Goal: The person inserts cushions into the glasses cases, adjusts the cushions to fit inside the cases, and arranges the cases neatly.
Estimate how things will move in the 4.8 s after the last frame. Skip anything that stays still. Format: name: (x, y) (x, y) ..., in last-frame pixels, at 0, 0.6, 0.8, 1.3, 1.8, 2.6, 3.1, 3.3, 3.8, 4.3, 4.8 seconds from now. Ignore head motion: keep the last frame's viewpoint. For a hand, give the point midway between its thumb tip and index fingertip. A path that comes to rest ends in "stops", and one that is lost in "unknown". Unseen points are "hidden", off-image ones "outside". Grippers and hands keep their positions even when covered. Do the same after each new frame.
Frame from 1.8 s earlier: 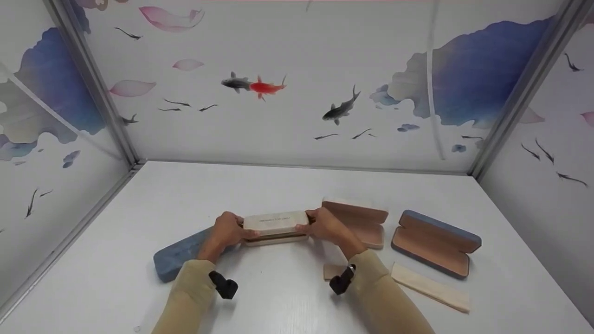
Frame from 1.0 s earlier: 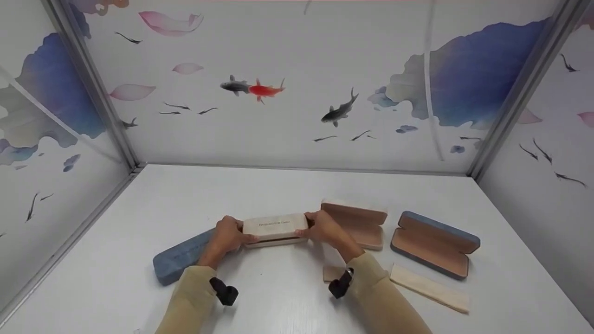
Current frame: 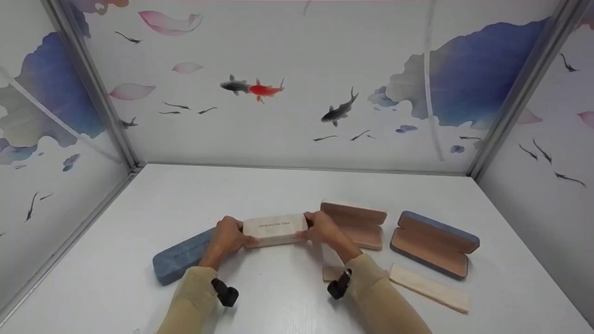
beige folded cloth cushion: (333, 274) (333, 274) (333, 274) (333, 274) (333, 274) (333, 274) (333, 274) (333, 274) (333, 274) (370, 277) (367, 270)
left hand: (259, 237) (261, 238) (259, 237) (263, 220) (287, 218) (331, 224) (334, 241) (335, 248) (333, 261) (331, 271) (329, 263)
right hand: (303, 227) (303, 232) (301, 230) (310, 222) (337, 223) (373, 241) (378, 251) (378, 255) (379, 265) (379, 273) (380, 270)

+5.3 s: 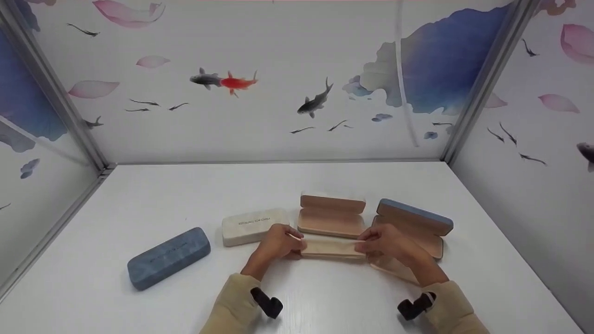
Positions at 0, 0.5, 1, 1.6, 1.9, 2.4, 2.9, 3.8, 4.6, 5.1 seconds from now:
beige folded cloth cushion: (331, 249) (329, 238) (329, 233) (327, 222) (328, 219) (330, 215) (329, 218) (329, 222) stops
left hand: (310, 243) (306, 233) (304, 230) (303, 216) (304, 210) (307, 209) (306, 211) (307, 213) (306, 211) (307, 195)
right hand: (359, 244) (359, 235) (360, 229) (359, 222) (359, 219) (362, 214) (361, 216) (361, 218) (363, 217) (373, 208)

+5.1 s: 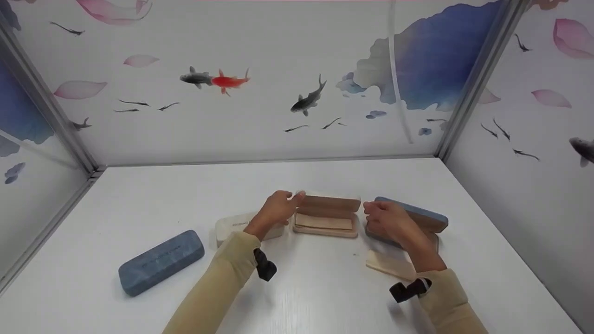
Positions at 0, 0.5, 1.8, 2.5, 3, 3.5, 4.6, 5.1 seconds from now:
left hand: (301, 195) (306, 189) (310, 197) (311, 202) (311, 205) (311, 209) (309, 214) (307, 215)
right hand: (368, 206) (363, 198) (356, 197) (354, 204) (353, 210) (355, 207) (353, 217) (353, 222)

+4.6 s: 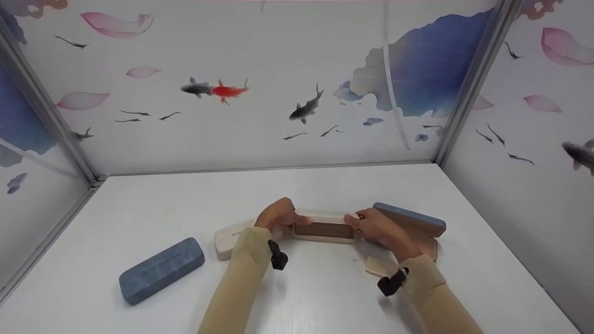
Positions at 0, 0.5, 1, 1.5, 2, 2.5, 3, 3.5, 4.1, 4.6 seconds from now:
left hand: (308, 220) (307, 221) (308, 222) (308, 226) (307, 226) (306, 227) (306, 227) (306, 224) (323, 210) (349, 218)
right hand: (352, 222) (353, 228) (352, 229) (350, 228) (350, 228) (349, 229) (349, 228) (353, 222) (371, 220) (397, 237)

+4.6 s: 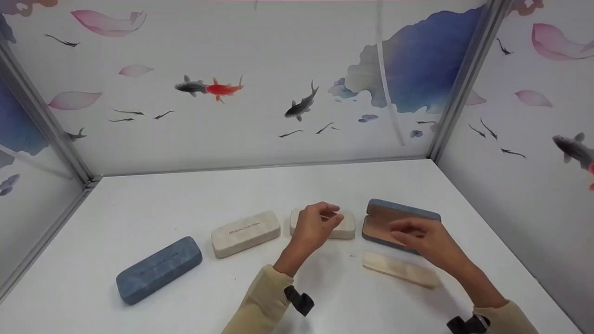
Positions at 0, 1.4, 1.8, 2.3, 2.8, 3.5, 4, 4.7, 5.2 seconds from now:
cream folded cloth cushion: (400, 270) (400, 270) (408, 261) (404, 264) (405, 262) (402, 248) (403, 242) (402, 231) (403, 229)
left hand: (346, 214) (378, 250) (372, 253) (372, 256) (375, 251) (373, 237) (374, 232) (372, 220) (373, 217)
right hand: (393, 231) (424, 261) (426, 268) (426, 273) (428, 272) (424, 254) (422, 244) (428, 233) (430, 230)

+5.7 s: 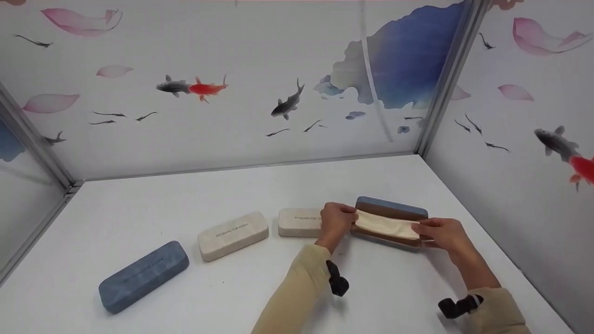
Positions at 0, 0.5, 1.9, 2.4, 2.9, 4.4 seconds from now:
left hand: (360, 214) (360, 213) (360, 215) (362, 197) (367, 198) (367, 207)
right hand: (416, 226) (416, 230) (424, 230) (435, 210) (427, 213) (418, 224)

